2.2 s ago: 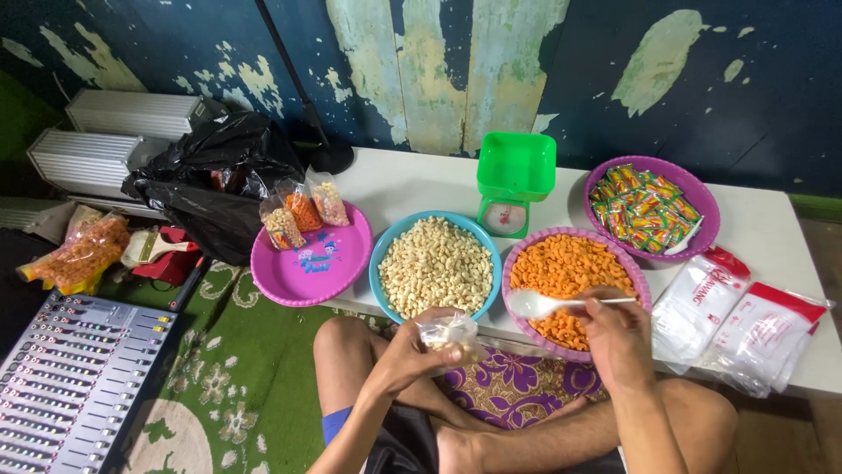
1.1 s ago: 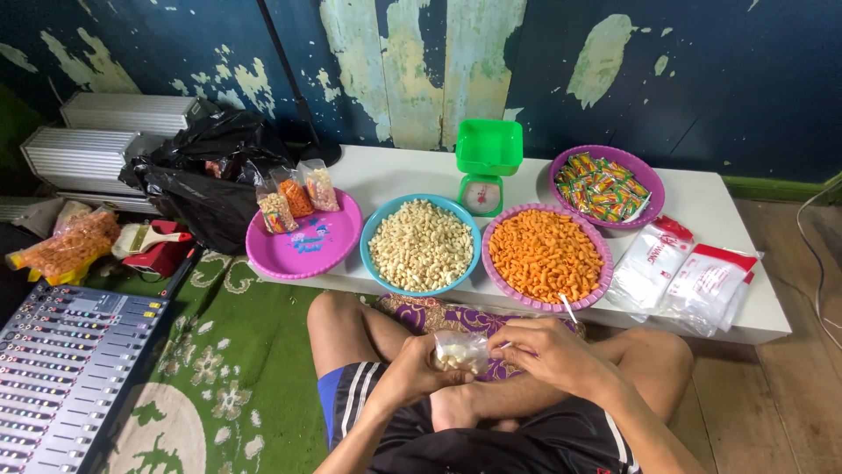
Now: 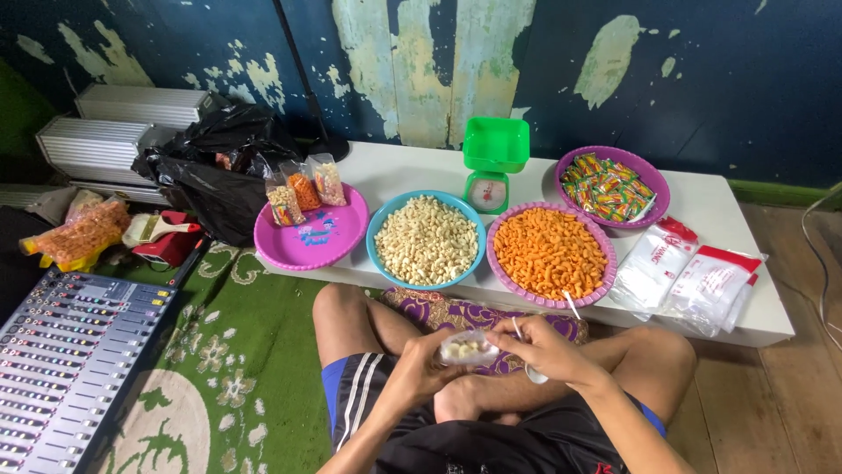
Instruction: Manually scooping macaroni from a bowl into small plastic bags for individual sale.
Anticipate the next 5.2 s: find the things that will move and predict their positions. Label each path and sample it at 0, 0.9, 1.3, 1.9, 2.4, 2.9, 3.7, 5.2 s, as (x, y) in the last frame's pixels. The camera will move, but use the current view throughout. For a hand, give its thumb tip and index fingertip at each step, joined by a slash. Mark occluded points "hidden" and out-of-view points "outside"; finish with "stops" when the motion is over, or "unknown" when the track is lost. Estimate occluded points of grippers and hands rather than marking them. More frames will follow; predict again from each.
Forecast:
small clear plastic bag of pale macaroni: (468, 349) (462, 333) (468, 329) (463, 332) (463, 335) (462, 333) (442, 309) (460, 310)
white plastic spoon: (525, 353) (505, 315) (504, 306) (488, 301) (510, 307) (508, 304) (475, 228) (475, 227)
left hand: (476, 368)/(469, 346) (430, 318)/(448, 322) (451, 326)/(457, 329) (449, 329)/(444, 327) (444, 331)/(449, 325) (441, 332)/(446, 324) (429, 309)/(434, 312) (446, 299)/(451, 293)
right hand: (487, 339)/(492, 356) (476, 330)/(478, 333) (485, 324)/(477, 324) (478, 330)/(477, 328) (479, 332)/(481, 319) (474, 331)/(475, 312) (490, 256)/(484, 255) (477, 316)/(472, 311)

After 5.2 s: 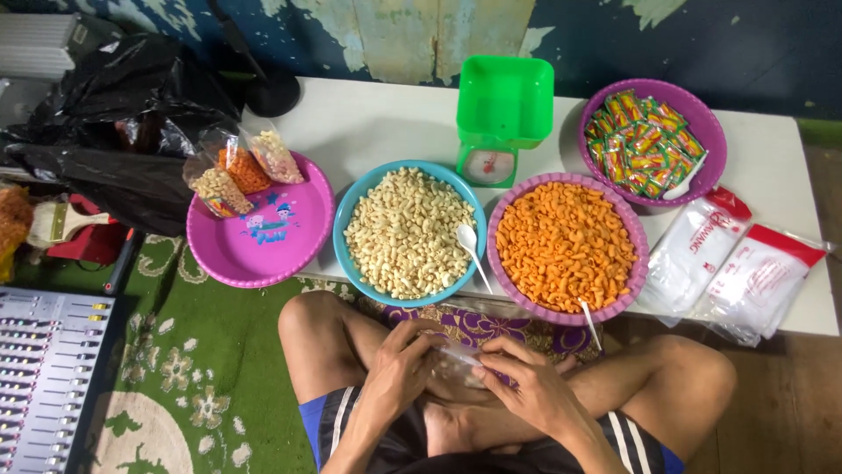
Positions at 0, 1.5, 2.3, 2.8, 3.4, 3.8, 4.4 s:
small clear plastic bag of pale macaroni: (455, 365) (477, 349) (477, 349) (476, 359) (470, 357) (470, 348) (467, 365)
left hand: (438, 349)/(444, 342) (460, 343)/(444, 315) (490, 359)/(487, 347) (477, 370)/(478, 353) (468, 372)/(452, 384) (468, 355)/(472, 342) (449, 360)/(452, 343)
right hand: (477, 375)/(470, 360) (499, 351)/(488, 344) (498, 351)/(493, 339) (498, 360)/(489, 343) (580, 313)/(572, 311) (476, 370)/(463, 342) (482, 370)/(472, 357)

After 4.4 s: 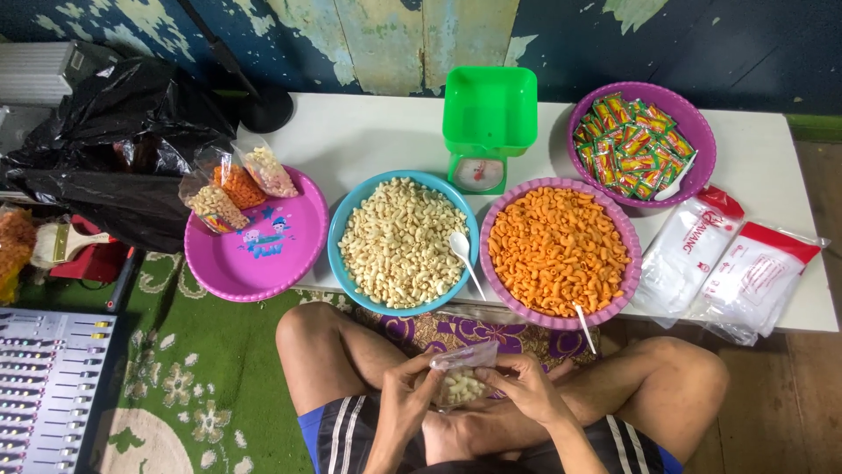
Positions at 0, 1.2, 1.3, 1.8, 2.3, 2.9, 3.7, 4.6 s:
small clear plastic bag of pale macaroni: (462, 374) (468, 352) (467, 350) (462, 359) (465, 356) (465, 362) (463, 359) (459, 370)
left hand: (444, 369)/(447, 352) (472, 380)/(463, 367) (469, 378)/(462, 363) (466, 381)/(456, 368) (445, 389)/(438, 344) (440, 354)/(436, 371) (443, 352)/(431, 367) (447, 371)/(448, 368)
right hand: (477, 378)/(467, 366) (487, 358)/(474, 356) (492, 352)/(481, 351) (484, 363)/(486, 336) (487, 372)/(477, 356) (489, 375)/(489, 375) (487, 374)/(482, 368) (475, 384)/(480, 385)

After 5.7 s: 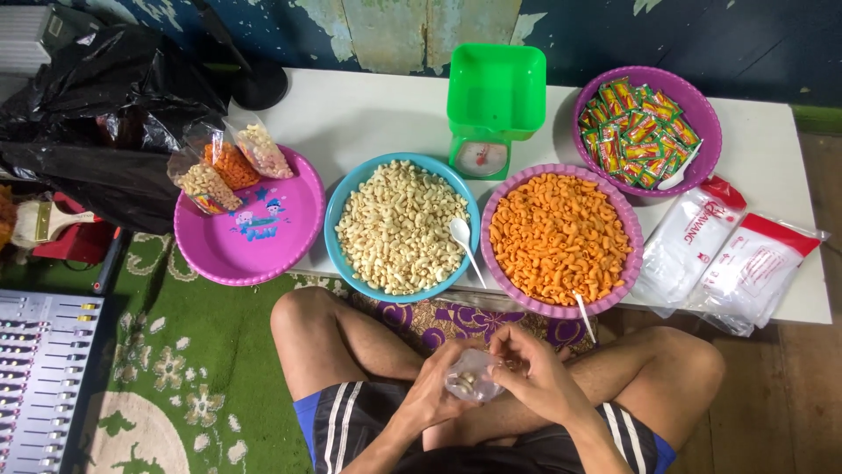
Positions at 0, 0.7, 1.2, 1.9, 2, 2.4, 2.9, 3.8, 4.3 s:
small clear plastic bag of pale macaroni: (471, 378) (445, 378) (474, 381) (477, 364) (470, 371) (468, 376) (471, 397) (478, 377) (488, 363)
left hand: (480, 401)/(480, 349) (476, 401)/(475, 347) (491, 406)/(474, 339) (469, 401)/(452, 346) (481, 399)/(468, 342) (472, 393)/(469, 364) (457, 401)/(471, 366) (475, 399)/(462, 388) (482, 389)/(475, 360)
right hand: (486, 374)/(491, 360) (498, 388)/(478, 332) (494, 397)/(476, 364) (488, 383)/(494, 358) (485, 385)/(486, 361) (501, 385)/(496, 338) (523, 434)/(482, 410) (518, 419)/(530, 418) (518, 420)/(508, 374)

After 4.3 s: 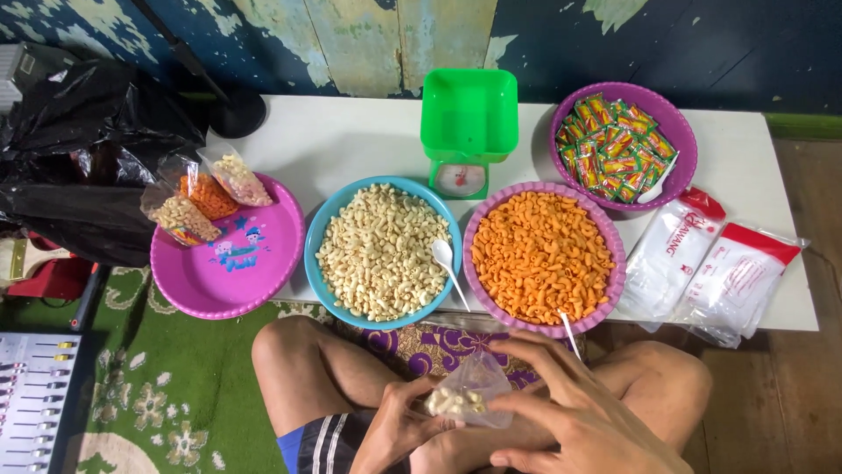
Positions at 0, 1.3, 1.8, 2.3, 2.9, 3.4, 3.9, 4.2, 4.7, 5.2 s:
small clear plastic bag of pale macaroni: (470, 394) (451, 375) (451, 426) (448, 408) (451, 411) (449, 412) (441, 405) (426, 399) (350, 349) (356, 341)
left hand: (464, 423)/(458, 390) (425, 394)/(420, 363) (437, 432)/(436, 388) (441, 432)/(435, 393) (438, 434)/(435, 396) (438, 436)/(434, 400) (437, 439)/(433, 401) (413, 410)/(407, 381) (350, 362)/(334, 351) (354, 355)/(337, 340)
right hand: (499, 459)/(487, 410) (448, 420)/(450, 392) (491, 445)/(486, 430) (497, 437)/(474, 414) (479, 451)/(470, 421) (458, 443)/(431, 389) (480, 439)/(469, 432) (472, 421)/(451, 371) (461, 303)/(459, 307) (485, 281)/(480, 271)

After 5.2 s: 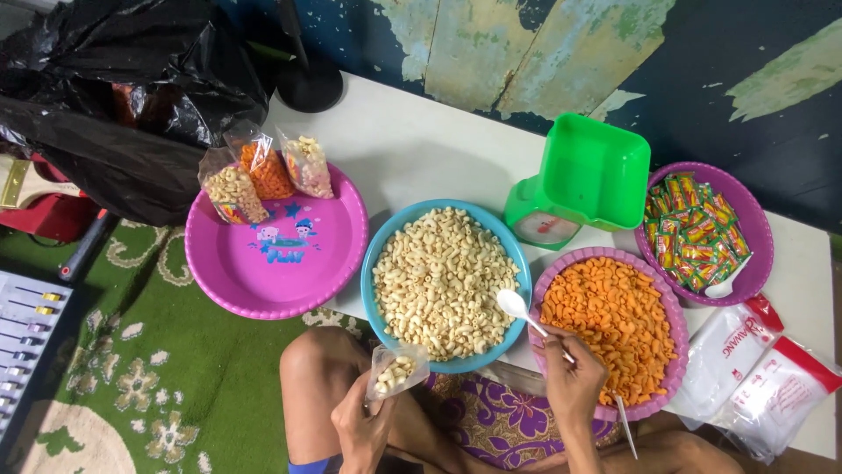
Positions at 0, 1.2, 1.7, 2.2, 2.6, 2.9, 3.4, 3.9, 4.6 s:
small clear plastic bag of pale macaroni: (396, 373) (403, 377) (403, 378) (406, 372) (412, 376) (453, 396) (476, 413) (484, 419) (477, 412)
white plastic spoon: (530, 321) (508, 342) (518, 330) (507, 327) (510, 332) (550, 354) (578, 421) outside outside
left hand: (391, 387)/(377, 368) (399, 394)/(386, 375) (402, 395)/(386, 376) (403, 390)/(393, 368) (410, 393)/(399, 372) (448, 417)/(438, 379) (474, 444)/(466, 397) (461, 449)/(461, 406) (449, 446)/(441, 403)
right hand: (548, 343)/(544, 330) (531, 354)/(523, 356) (540, 347)/(531, 340) (526, 338)/(516, 340) (532, 345)/(525, 349) (583, 364)/(568, 367) (619, 423)/(593, 413) outside outside

